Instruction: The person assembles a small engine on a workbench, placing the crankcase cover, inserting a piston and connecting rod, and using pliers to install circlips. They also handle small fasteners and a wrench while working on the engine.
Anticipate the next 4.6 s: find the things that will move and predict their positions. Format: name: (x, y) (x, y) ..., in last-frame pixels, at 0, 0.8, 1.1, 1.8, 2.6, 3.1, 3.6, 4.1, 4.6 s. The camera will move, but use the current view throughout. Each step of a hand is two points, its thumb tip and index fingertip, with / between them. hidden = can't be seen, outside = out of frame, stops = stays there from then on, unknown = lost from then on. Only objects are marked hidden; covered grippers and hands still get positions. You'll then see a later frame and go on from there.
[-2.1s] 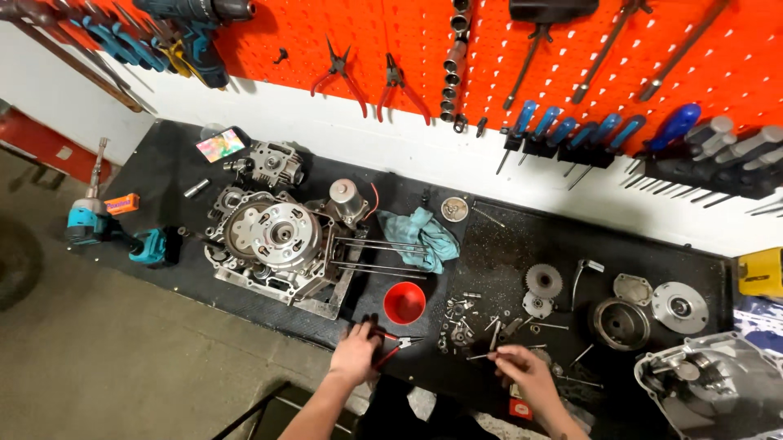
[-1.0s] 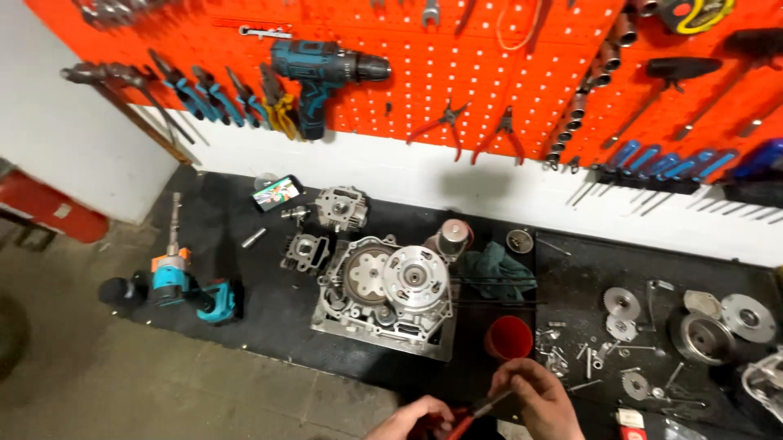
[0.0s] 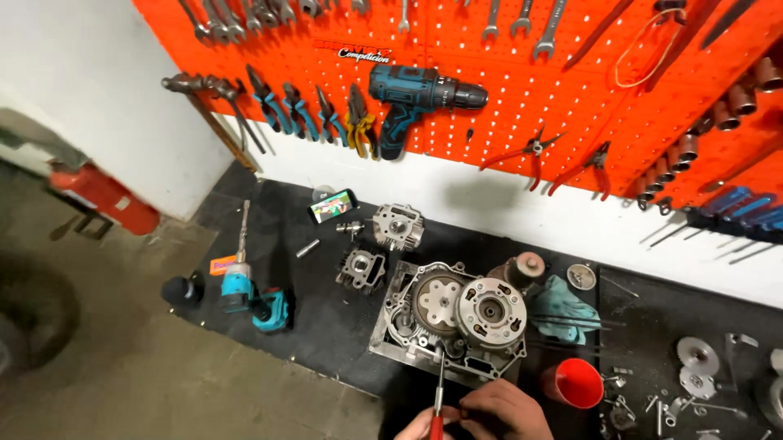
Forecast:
red-handled circlip pliers: (436, 389) (403, 350) (422, 351) (402, 353) (397, 368) (400, 337) (387, 309) (401, 311) (403, 312)
right hand: (464, 420)/(469, 406) (435, 323)/(438, 304) (448, 319)/(451, 300) (406, 375)/(400, 366) (413, 368)/(419, 360) (417, 367)/(418, 357) (427, 368)/(432, 366) (422, 367)/(422, 353) (422, 366)/(424, 354)

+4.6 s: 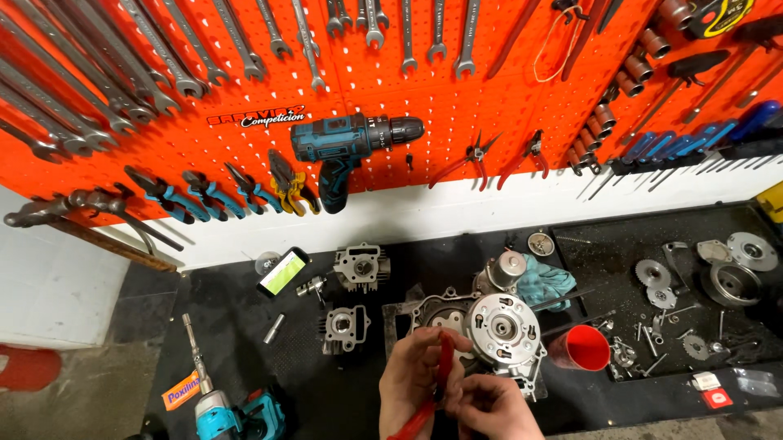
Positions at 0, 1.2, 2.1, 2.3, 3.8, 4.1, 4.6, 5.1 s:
red-handled circlip pliers: (437, 389) (448, 398) (448, 397) (448, 398) (464, 313) (463, 317) (464, 293) (374, 323)
left hand: (420, 345)/(435, 328) (462, 382)/(466, 366) (464, 410)/(476, 362) (460, 402)/(473, 367) (424, 315)/(490, 303) (421, 322)/(491, 314) (435, 287)/(489, 272) (394, 332)/(384, 289)
right hand: (458, 411)/(453, 397) (463, 393)/(459, 395) (466, 401)/(477, 406) (467, 405)/(461, 398) (469, 381)/(461, 346) (467, 381)/(458, 342) (471, 388)/(458, 345) (457, 361)/(445, 332)

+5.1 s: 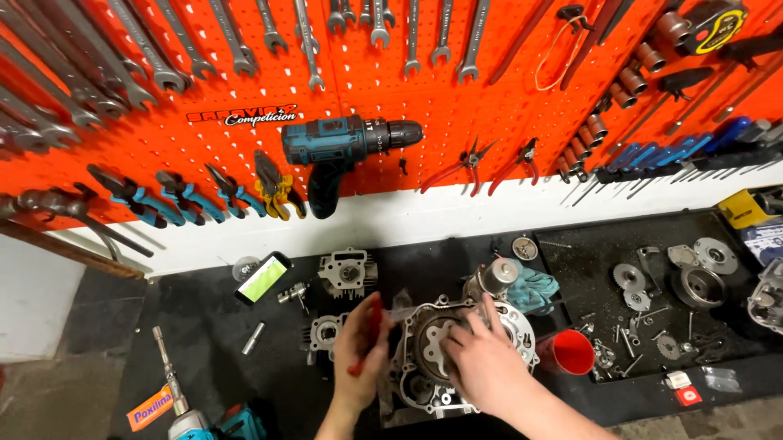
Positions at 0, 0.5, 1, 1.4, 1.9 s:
red-handled circlip pliers: (367, 332) (338, 399) (344, 391) stops
left hand: (389, 343)/(378, 296) (359, 422)/(333, 381) (348, 432)/(337, 382) outside/(339, 388) outside/(340, 393)
right hand: (452, 371)/(439, 341) (451, 360)/(451, 332) (461, 391)/(416, 309) (465, 394)/(421, 311) (466, 397)/(421, 315)

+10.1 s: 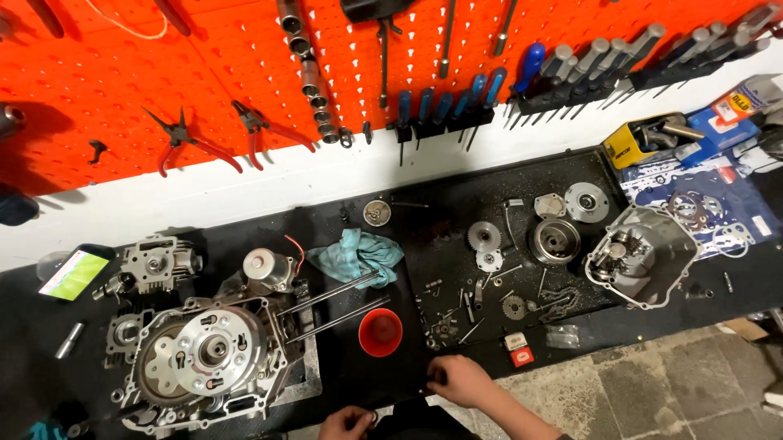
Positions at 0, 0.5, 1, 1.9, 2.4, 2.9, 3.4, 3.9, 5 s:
short silver plug bolt: hidden hidden outside (358, 398) (370, 402) outside outside outside outside
left hand: (370, 415)/(370, 417) (367, 420)/(367, 412) (364, 420)/(370, 422) (289, 435)/(297, 419) (296, 411)/(302, 398) outside outside outside outside
right hand: (432, 388)/(433, 378) (436, 394)/(438, 383) (389, 426)/(384, 413) outside/(306, 425) outside/(319, 420) outside outside outside outside

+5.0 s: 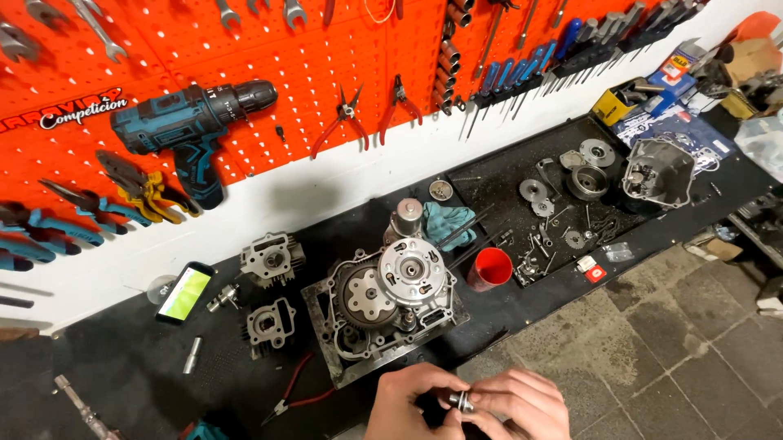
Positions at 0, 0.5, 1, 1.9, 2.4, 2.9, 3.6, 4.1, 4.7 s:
open engine crankcase with clutch and gear: (385, 296) (385, 296) (385, 296) (385, 296) (385, 296) (396, 308) stops
short silver plug bolt: (461, 401) (461, 405) (461, 403) (457, 345) (455, 354) (467, 352) (474, 337) (477, 343) (476, 345)
left hand: (458, 411)/(461, 386) (455, 415)/(458, 390) (458, 412)/(457, 394) (418, 394)/(414, 369) (339, 356)/(312, 341) (342, 311)/(332, 294) stops
right hand: (464, 411)/(477, 396) (460, 416)/(473, 398) (460, 411)/(473, 401) (450, 345)/(460, 343) (459, 343)/(446, 357) (473, 340)/(452, 372) (457, 342)/(463, 356) (477, 339)/(462, 362) (451, 340)/(455, 346)

